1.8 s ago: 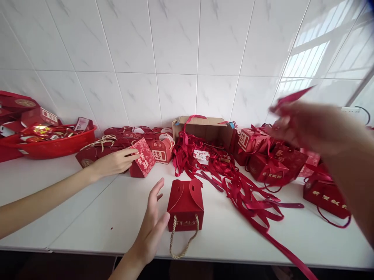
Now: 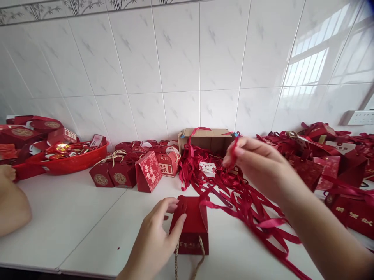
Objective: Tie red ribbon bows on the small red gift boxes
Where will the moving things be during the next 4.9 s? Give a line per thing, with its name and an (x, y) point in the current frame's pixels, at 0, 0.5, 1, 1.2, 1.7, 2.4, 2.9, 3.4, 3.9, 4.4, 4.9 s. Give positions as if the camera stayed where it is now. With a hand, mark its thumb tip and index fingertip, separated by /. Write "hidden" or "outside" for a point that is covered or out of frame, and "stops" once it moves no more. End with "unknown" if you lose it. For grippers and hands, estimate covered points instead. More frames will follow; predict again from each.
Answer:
red gift box with gold rope handle: (192, 226) (193, 231) (197, 233) (197, 234) (197, 234) (195, 230) stops
red satin ribbon: (219, 191) (202, 222) (206, 228) (205, 227) (202, 225) (190, 206) (195, 204) (198, 208) (197, 210) (195, 206) (200, 205)
left hand: (182, 214)/(180, 205) (171, 207)/(169, 203) (175, 211)/(173, 204) (176, 210)/(173, 203) (178, 204)/(177, 214) (135, 224)/(130, 226) (165, 200)/(168, 195) (158, 209)/(151, 215) (144, 212)/(139, 208) (121, 187)/(123, 187) (148, 151)/(163, 154)
right hand: (236, 149)/(236, 154) (188, 198)/(193, 203) (186, 205)/(187, 211) (188, 207)/(189, 212) (182, 206)/(181, 212) (221, 224)/(220, 232) (227, 205)/(223, 196) (228, 207)/(230, 205) (238, 210)/(241, 207) (251, 190)/(249, 188) (240, 157)/(237, 159)

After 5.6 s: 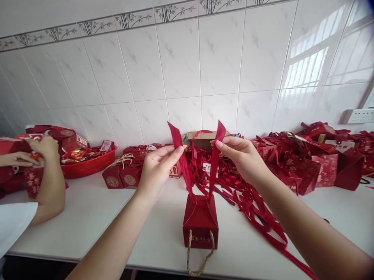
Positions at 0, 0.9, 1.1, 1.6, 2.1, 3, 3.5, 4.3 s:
red satin ribbon: (202, 191) (197, 176) (200, 177) (199, 174) (202, 208) (202, 208) (204, 208) (205, 201)
left hand: (182, 149)/(183, 146) (198, 162)/(189, 151) (191, 161)/(189, 155) (188, 164)/(185, 145) (145, 218)/(147, 209) (194, 205)/(183, 213) (188, 207)/(183, 205) (193, 200)/(190, 192)
right hand: (216, 143)/(214, 148) (199, 165)/(196, 167) (204, 165)/(194, 172) (216, 160)/(208, 157) (268, 210)/(271, 217) (216, 203)/(229, 217) (233, 201)/(236, 214) (206, 197)/(205, 203)

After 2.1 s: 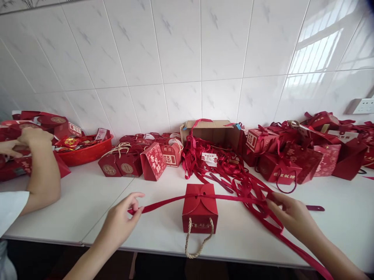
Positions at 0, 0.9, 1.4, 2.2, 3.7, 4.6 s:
red gift box with gold rope handle: (200, 209) (200, 209) (200, 209) (200, 209) (202, 213) (199, 218)
red satin ribbon: (200, 196) (200, 196) (202, 196) (203, 189) (200, 188) (198, 194)
left hand: (142, 206)/(143, 197) (192, 193)/(180, 201) (186, 195)/(180, 193) (191, 189)/(188, 181) (196, 188)/(195, 191) (196, 192)/(199, 193)
right hand: (265, 198)/(268, 204) (215, 191)/(227, 204) (232, 189)/(235, 201) (204, 185)/(202, 191) (200, 185)/(201, 198) (200, 194)/(198, 198)

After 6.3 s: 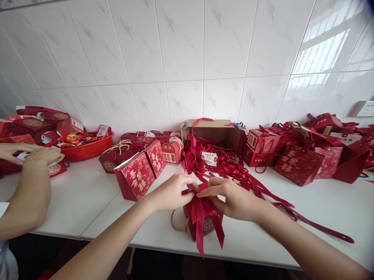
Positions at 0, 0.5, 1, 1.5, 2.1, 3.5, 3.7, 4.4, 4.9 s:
red gift box with gold rope handle: (203, 215) (202, 215) (202, 218) (203, 216) (202, 215) (204, 218) (204, 219) (205, 221) (205, 222)
left hand: (192, 194)/(199, 196) (196, 204)/(195, 199) (201, 202)/(194, 198) (199, 197)/(192, 197) (208, 195)/(205, 198) (210, 203)/(196, 204) (209, 202)/(200, 203) (206, 185)/(203, 200) (200, 190)/(197, 201)
right hand: (215, 198)/(197, 200) (214, 202)/(193, 207) (214, 205)/(194, 213) (214, 204)/(195, 214) (211, 190)/(216, 186) (217, 188)/(227, 187) (219, 187)/(226, 184) (203, 202)/(204, 205) (207, 203)/(206, 208)

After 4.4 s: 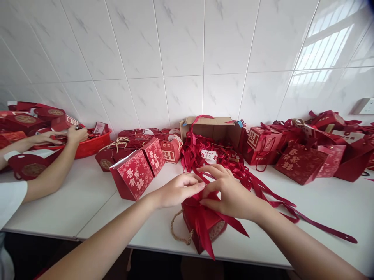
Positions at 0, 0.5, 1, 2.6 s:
left hand: (206, 184)/(202, 200) (199, 189)/(196, 201) (191, 183)/(198, 183) (130, 169)/(122, 166)
right hand: (203, 202)/(203, 205) (207, 204)/(206, 208) (206, 196)/(205, 199) (262, 194)/(272, 193)

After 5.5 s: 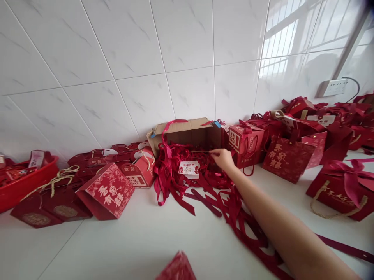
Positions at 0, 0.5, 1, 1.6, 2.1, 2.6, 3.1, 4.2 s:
red floral tapered gift box: hidden hidden hidden (138, 249) (138, 249) (138, 249) (140, 247) (145, 253)
dark red handle strap: (209, 153) (163, 225) outside outside outside outside outside outside
right hand: (210, 152)/(210, 151) (192, 177)/(181, 183) (197, 221)/(175, 239) outside outside outside (165, 247)/(166, 252) (155, 232)/(151, 233)

